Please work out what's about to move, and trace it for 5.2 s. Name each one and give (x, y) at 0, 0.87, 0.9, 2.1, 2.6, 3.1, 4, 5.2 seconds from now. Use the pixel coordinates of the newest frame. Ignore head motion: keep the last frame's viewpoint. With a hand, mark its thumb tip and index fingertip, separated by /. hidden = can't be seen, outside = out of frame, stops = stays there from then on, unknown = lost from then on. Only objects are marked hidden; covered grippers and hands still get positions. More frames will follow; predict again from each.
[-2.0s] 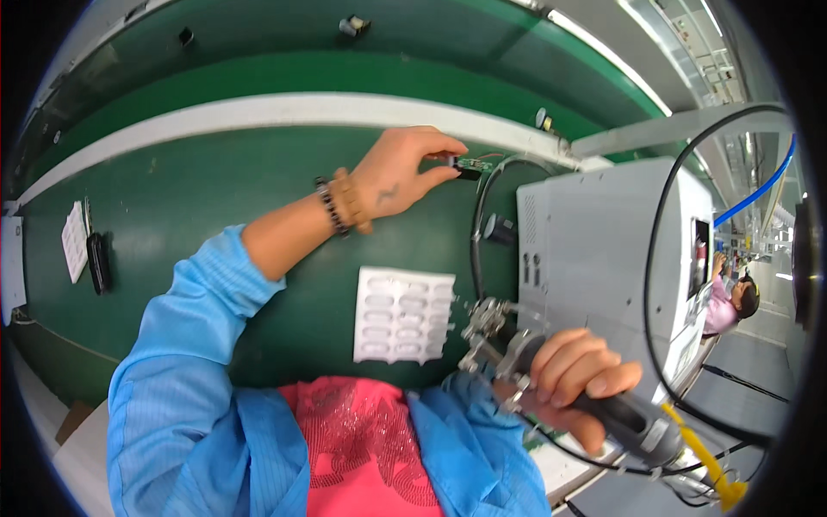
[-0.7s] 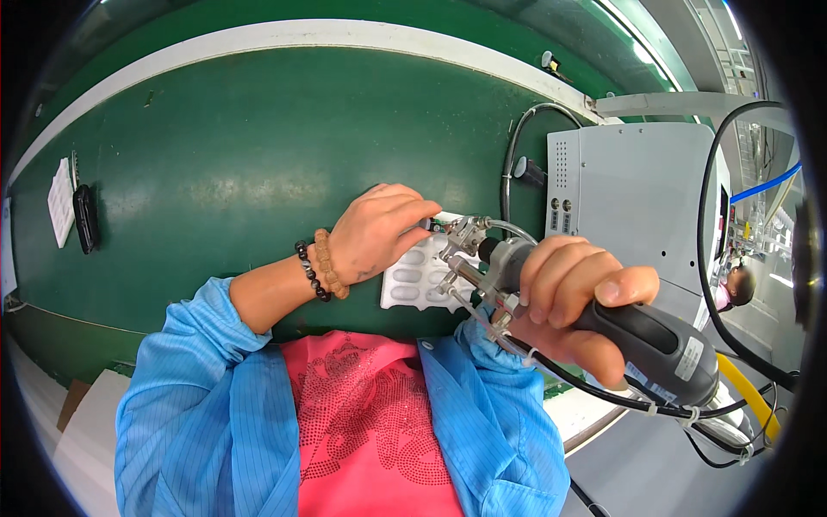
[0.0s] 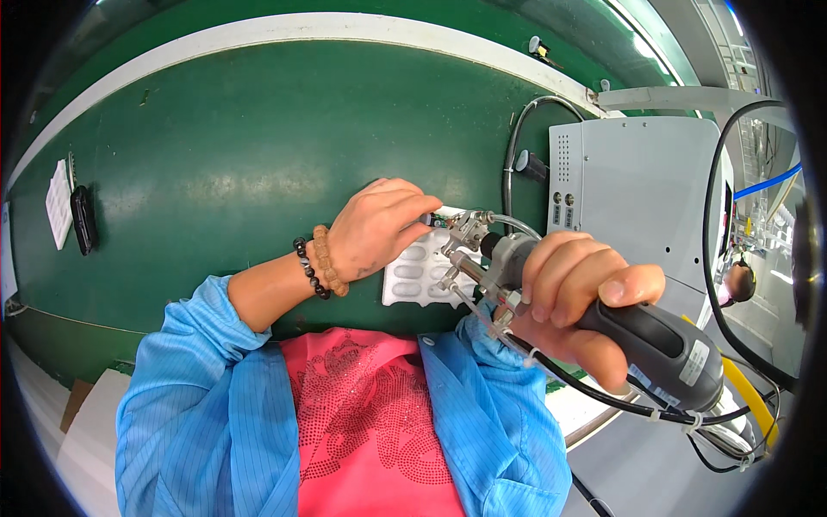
grey electric screwdriver with screw feeder: (618, 323) (645, 377) (649, 379) (649, 350) (659, 372) (653, 394) (654, 371) (610, 320)
small black module with green circuit board: (437, 220) (445, 224) (449, 222) outside stops
small black module with green circuit board: (539, 49) (539, 49) (539, 49) (513, 20) (542, 155) (513, 272) (479, 241) (447, 213)
left hand: (426, 234)/(437, 206) (423, 233)/(431, 206) (424, 230)/(433, 204) (492, 33)/(500, 23) (453, 156)/(460, 133) (437, 213)/(448, 192) (430, 231)/(446, 201) (428, 231)/(440, 202)
right hand: (588, 410)/(618, 297) (638, 454)/(661, 381) (637, 452)/(660, 378) (626, 414)/(640, 341) (629, 419)/(646, 344) (624, 424)/(638, 358) (627, 432)/(648, 344) (599, 416)/(618, 302)

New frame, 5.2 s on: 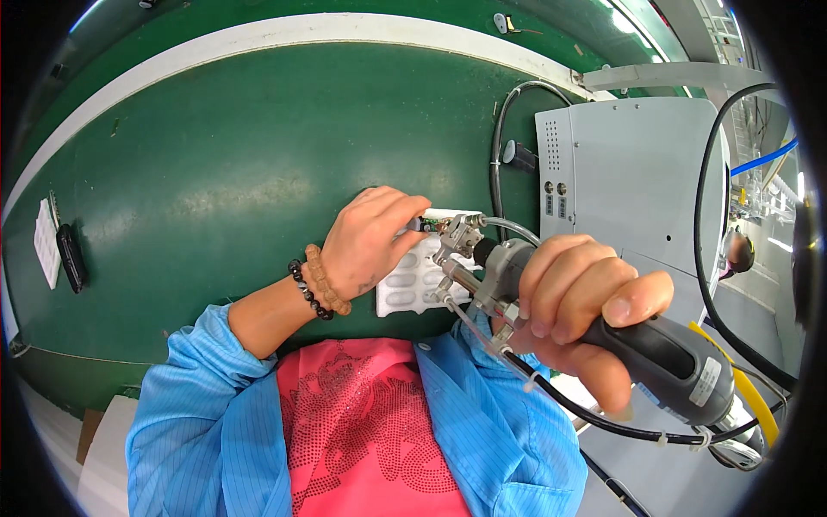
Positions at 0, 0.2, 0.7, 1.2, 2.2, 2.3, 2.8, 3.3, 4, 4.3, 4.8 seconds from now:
grey electric screwdriver with screw feeder: (614, 333) (612, 336) (610, 331) (614, 313) (653, 359) (659, 364) (662, 358) (656, 364) (622, 336) (615, 335) (651, 376)
small black module with green circuit board: (430, 224) (430, 224) (424, 224) (423, 225) (100, 31) stops
small black module with green circuit board: (504, 22) (504, 22) (504, 22) (504, 22) (504, 22) (495, 2) (523, 65) (459, 232) (432, 232) (426, 232) (435, 231)
left hand: (416, 235)/(426, 205) (416, 235)/(425, 206) (413, 236)/(423, 206) (421, 237)/(427, 211) outside (438, 15)/outside (454, 69)/(460, 52) (413, 235)/(428, 210) (416, 243)/(424, 221) stops
right hand: (604, 432)/(622, 316) (602, 436)/(623, 319) (597, 436)/(619, 316) (596, 397)/(612, 288) (629, 425)/(657, 350) (629, 427)/(657, 352) (635, 428)/(660, 352) (633, 437)/(662, 354) (596, 433)/(627, 315) (575, 432)/(608, 308) (645, 456)/(670, 381)

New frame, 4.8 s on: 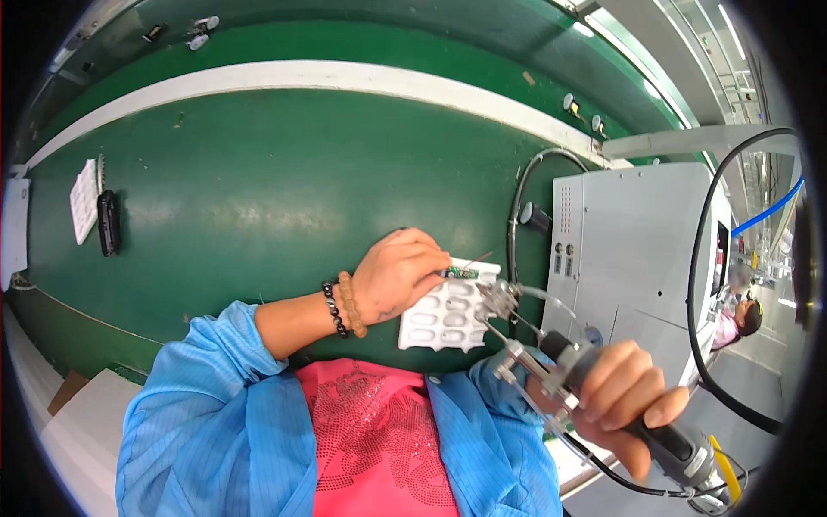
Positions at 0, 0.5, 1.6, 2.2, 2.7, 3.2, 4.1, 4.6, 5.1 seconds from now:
grey electric screwdriver with screw feeder: (631, 407) (631, 408) (645, 395) (633, 407) (607, 365) (603, 360) (598, 349) (640, 419) (636, 401)
small black module with green circuit board: (459, 273) (425, 207) outside stops
small black module with green circuit board: (571, 105) (571, 105) (575, 123) (481, 283) (464, 278) (462, 276) (459, 276) (473, 235) (258, 0)
left hand: (437, 283)/(446, 264) (405, 213)/(406, 189) (555, 126)/(558, 112) (446, 281)/(460, 257) (446, 286)/(461, 257) (449, 287)/(460, 260) (448, 286)/(459, 263) (445, 238)/(446, 217) (499, 90)/(512, 73)
right hand: (622, 481)/(647, 411) (614, 464)/(636, 398) (618, 455)/(636, 391) (605, 473)/(635, 399) (581, 442)/(611, 348) (582, 438)/(606, 345) (562, 431)/(599, 345) (613, 473)/(641, 410) (607, 456)/(627, 394)

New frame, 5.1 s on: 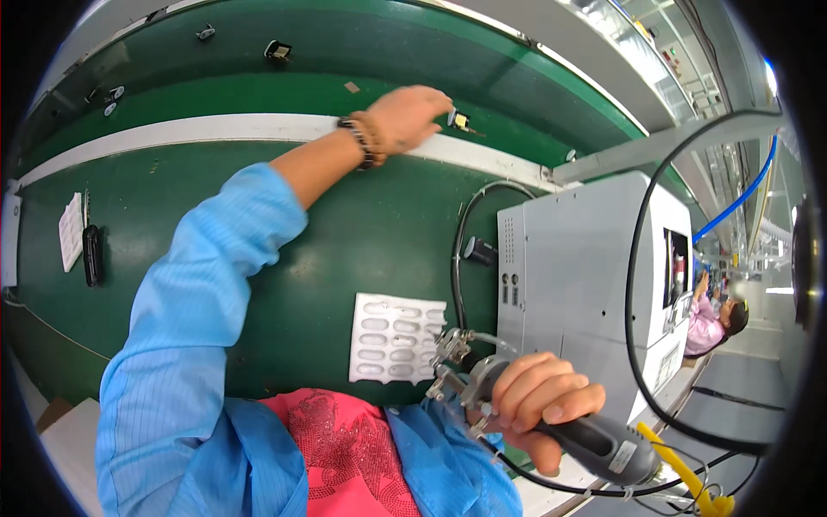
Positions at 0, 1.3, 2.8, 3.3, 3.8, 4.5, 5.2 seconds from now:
grey electric screwdriver with screw feeder: (566, 421) (544, 409) (539, 426) (557, 429) (567, 423) (580, 414) (563, 428)
small black module with green circuit board: (459, 120) (406, 314) (401, 318) (392, 296) (364, 73) (303, 59) (303, 59)
small black module with green circuit board: (570, 155) (570, 155) (570, 155) (570, 155) (570, 155) (540, 142) (411, 311)
left hand: (435, 128)/(447, 109) (387, 320)/(398, 302) (388, 326)/(399, 307) (375, 305)/(381, 281) (367, 82)/(364, 60) (510, 145)/(513, 134) (379, 305)/(383, 289)
right hand: (538, 479)/(555, 415) (526, 476)/(546, 399) (525, 494)/(546, 426) (539, 493)/(561, 423) (533, 480)/(551, 412) (546, 465)/(556, 404) (528, 492)/(555, 419)

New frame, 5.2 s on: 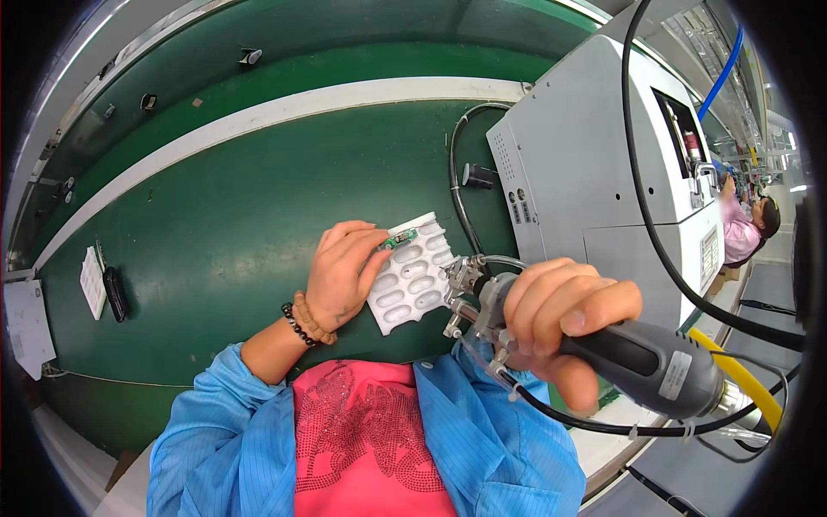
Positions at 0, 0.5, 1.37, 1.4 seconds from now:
grey electric screwdriver with screw feeder: (592, 339) (558, 323) (497, 292) (495, 291)
white moulded plastic tray: (407, 274) (407, 300) stops
small black module with green circuit board: (397, 240) (409, 266) stops
left hand: (385, 254)/(384, 237) (399, 280)/(409, 254) (405, 281)/(409, 255) (406, 282)/(409, 255)
right hand: (562, 430)/(578, 327) (542, 425)/(543, 313) (487, 385)/(486, 278) (481, 387)/(481, 278)

